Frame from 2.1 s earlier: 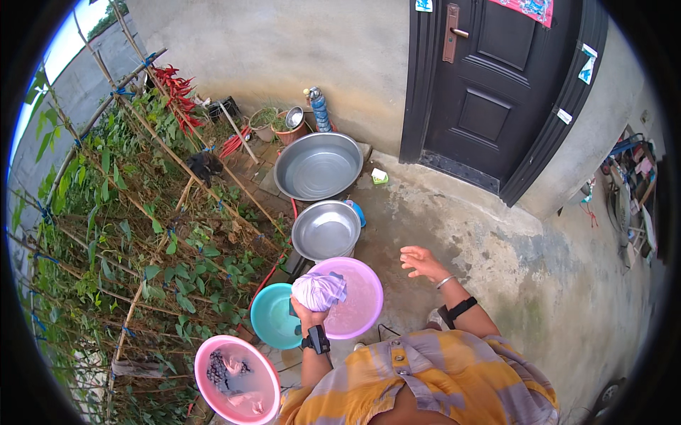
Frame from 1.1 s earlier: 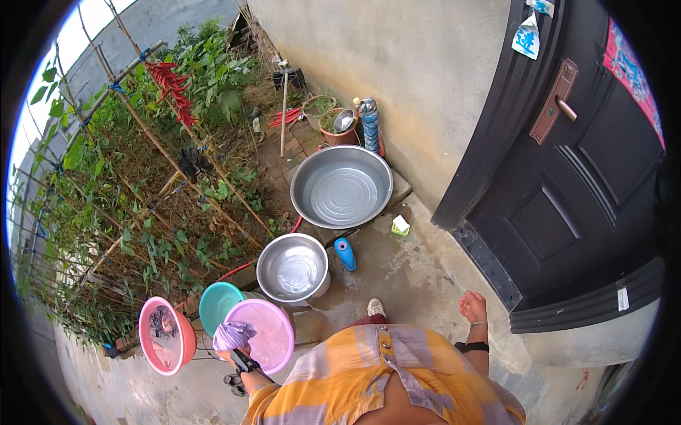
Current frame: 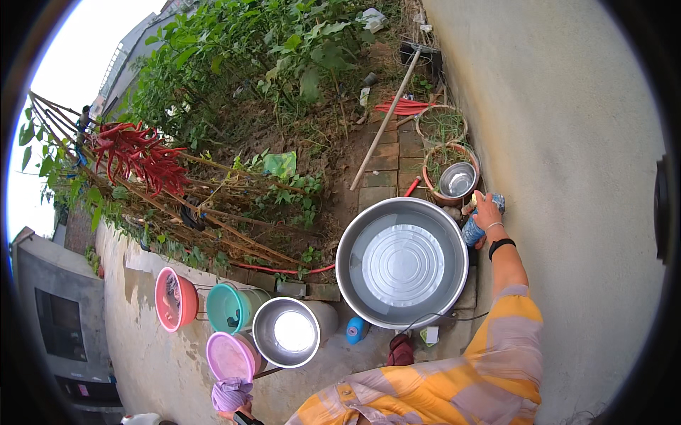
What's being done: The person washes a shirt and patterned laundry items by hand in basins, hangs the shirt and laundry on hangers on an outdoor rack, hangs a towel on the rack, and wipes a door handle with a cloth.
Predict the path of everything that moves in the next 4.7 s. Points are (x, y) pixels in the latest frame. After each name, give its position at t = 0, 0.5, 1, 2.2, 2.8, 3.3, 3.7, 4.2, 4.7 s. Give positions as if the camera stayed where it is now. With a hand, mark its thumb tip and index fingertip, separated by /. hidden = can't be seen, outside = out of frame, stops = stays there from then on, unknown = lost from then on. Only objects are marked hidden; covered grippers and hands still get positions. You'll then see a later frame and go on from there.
purple shirt with blue collar: (231, 394) (243, 374) (242, 398) outside outside outside outside hidden hidden
left hand: (219, 390)/(225, 386) (223, 390)/(234, 380) (228, 417)/(237, 402) outside outside outside unknown
right hand: (477, 216)/(478, 194) (479, 201)/(484, 190) (472, 230)/(492, 212) (256, 413)/(258, 410) outside outside outside outside outside

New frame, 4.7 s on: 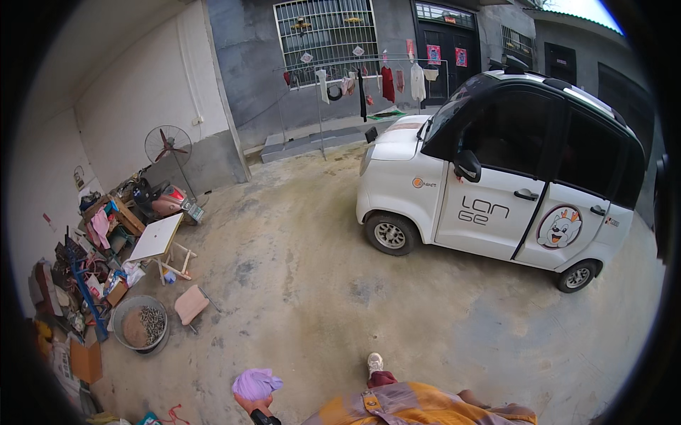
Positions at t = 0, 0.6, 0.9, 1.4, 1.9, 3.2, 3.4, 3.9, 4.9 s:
purple shirt with blue collar: (256, 384) (231, 239) (227, 214) (258, 147) (280, 120) (285, 99) (281, 98) (278, 96) (272, 96)
left hand: (233, 392)/(242, 384) (212, 237)/(219, 245) (212, 213)/(218, 216) (249, 143)/(254, 144) (277, 116)/(277, 117) (283, 95)/(283, 96) (275, 92)/(276, 93) (272, 88)/(273, 89) (266, 93)/(267, 94)
right hand: (450, 402)/(452, 406) (378, 256)/(380, 261) (351, 230)/(353, 233) (316, 173)/(316, 176) (287, 120)/(284, 125) (287, 101)/(287, 100) (288, 100)/(288, 101) (288, 101)/(289, 102) (293, 70)/(295, 70)

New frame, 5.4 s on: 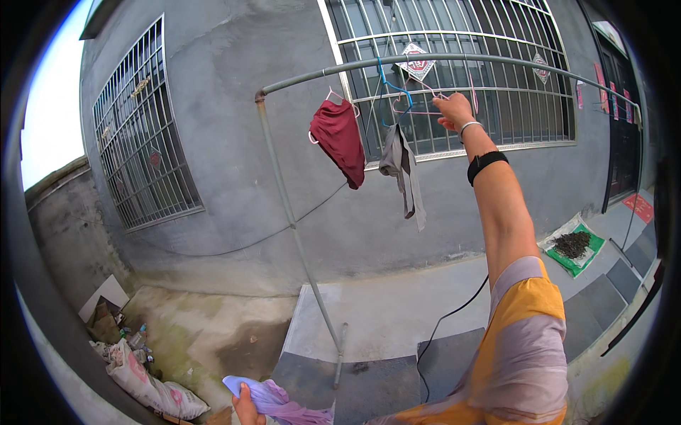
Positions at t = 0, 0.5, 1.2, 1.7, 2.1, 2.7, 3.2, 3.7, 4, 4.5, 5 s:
purple shirt with blue collar: (273, 403) (280, 403) (298, 370) (341, 400) outside hidden hidden hidden hidden hidden hidden
light pink wire hanger: (421, 99) (450, 91) (465, 322) outside outside hidden hidden hidden hidden hidden hidden
left hand: (241, 386)/(251, 387) (263, 397)/(263, 390) (279, 344)/(285, 344) (331, 366)/(340, 370) outside unknown
right hand: (434, 100)/(442, 102) (440, 92)/(435, 104) (467, 370)/(461, 376) outside outside unknown

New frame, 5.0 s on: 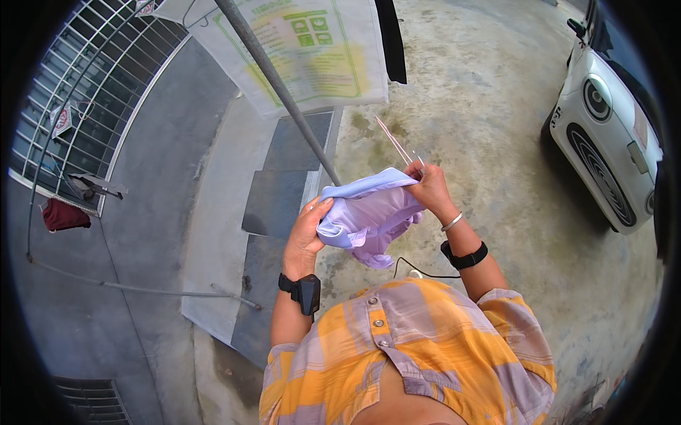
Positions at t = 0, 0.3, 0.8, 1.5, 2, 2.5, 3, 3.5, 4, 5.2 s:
purple shirt with blue collar: (369, 215) (355, 227) (363, 224) (367, 230) (385, 209) (400, 199) (429, 206) (465, 169) (501, 134) (484, 5)
light pink wire hanger: (402, 149) (418, 192) (398, 225) (380, 239) (434, 205) (455, 176) (507, 220) (569, 176) (513, 64) outside
left hand: (330, 199)/(337, 193) (329, 196)/(336, 190) (349, 213)/(347, 205) (363, 197)/(360, 191) (379, 229)/(372, 191) (380, 194)/(373, 188) (424, 178)/(419, 174) (479, 133)/(478, 127) (473, 104)/(469, 102) outside
right hand: (400, 181)/(407, 177) (426, 200)/(427, 190) (418, 228)/(413, 227) (393, 233)/(389, 233) (407, 206)/(403, 202) (422, 185)/(421, 177) (504, 205)/(490, 196) (493, 199)/(489, 194) (548, 119)/(548, 117) (509, 1)/outside

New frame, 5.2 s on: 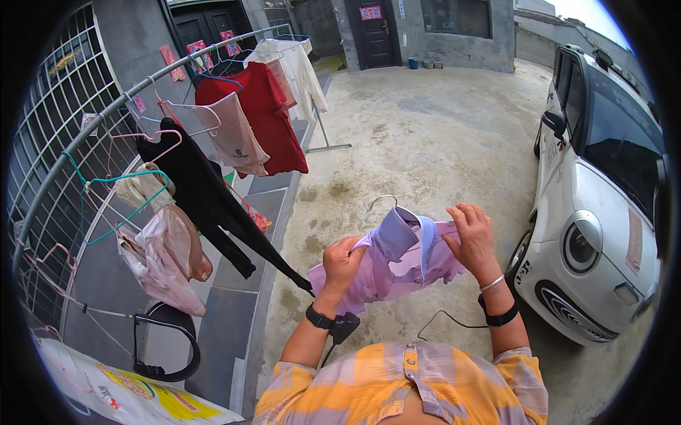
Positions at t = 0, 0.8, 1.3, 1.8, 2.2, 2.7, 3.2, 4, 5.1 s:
purple shirt with blue collar: (392, 260) (374, 169) (362, 149) (375, 110) (367, 82) (328, 61) (291, 54) stops
light pink wire hanger: (385, 200) (336, 68) (341, 62) (344, 46) (337, 31) (314, 18) (288, 14) (294, 15) hidden
blue hanger with frayed cream cloth: (304, 46) (304, 46) (304, 46) (304, 46) (304, 46) (304, 46) (304, 46) (296, 35) (276, 65)
left hand: (366, 246)/(360, 244) (316, 140)/(313, 139) (323, 115)/(323, 116) (321, 118)/(320, 121) (326, 112)/(325, 115) (336, 88)/(335, 90) (334, 86)/(332, 89) (327, 86)/(325, 89) (321, 92)/(318, 92)
right hand: (448, 235)/(454, 212) (381, 87)/(386, 87) (374, 74)/(376, 74) (371, 55)/(372, 54) (357, 39)/(359, 39) (329, 25)/(330, 25) (299, 19)/(299, 19) (297, 28)/(297, 29) (275, 54)/(277, 55)

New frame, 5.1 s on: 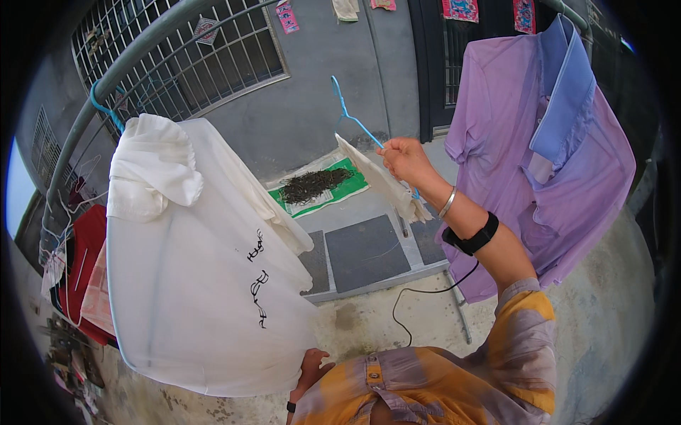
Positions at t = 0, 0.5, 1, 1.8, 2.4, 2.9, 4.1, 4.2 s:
blue hanger with frayed cream cloth: (383, 181) (319, 99) (309, 44) (309, 40) (309, 40) hidden hidden hidden
small beige towel: (346, 10) (346, 10) (346, 10) outside (365, 64) hidden hidden hidden
left hand: (332, 365)/(327, 357) (310, 342)/(305, 337) (315, 289)/(311, 288) (308, 247)/(308, 248) (341, 290)/(333, 293) (403, 225)/(396, 229) outside outside
right hand: (379, 152)/(382, 162) (319, 62)/(318, 67) (306, 16)/(308, 17) (336, 8)/outside (376, 98)/(376, 97) (403, 209)/(403, 206) (311, 390)/(315, 386) (305, 395)/(308, 391)

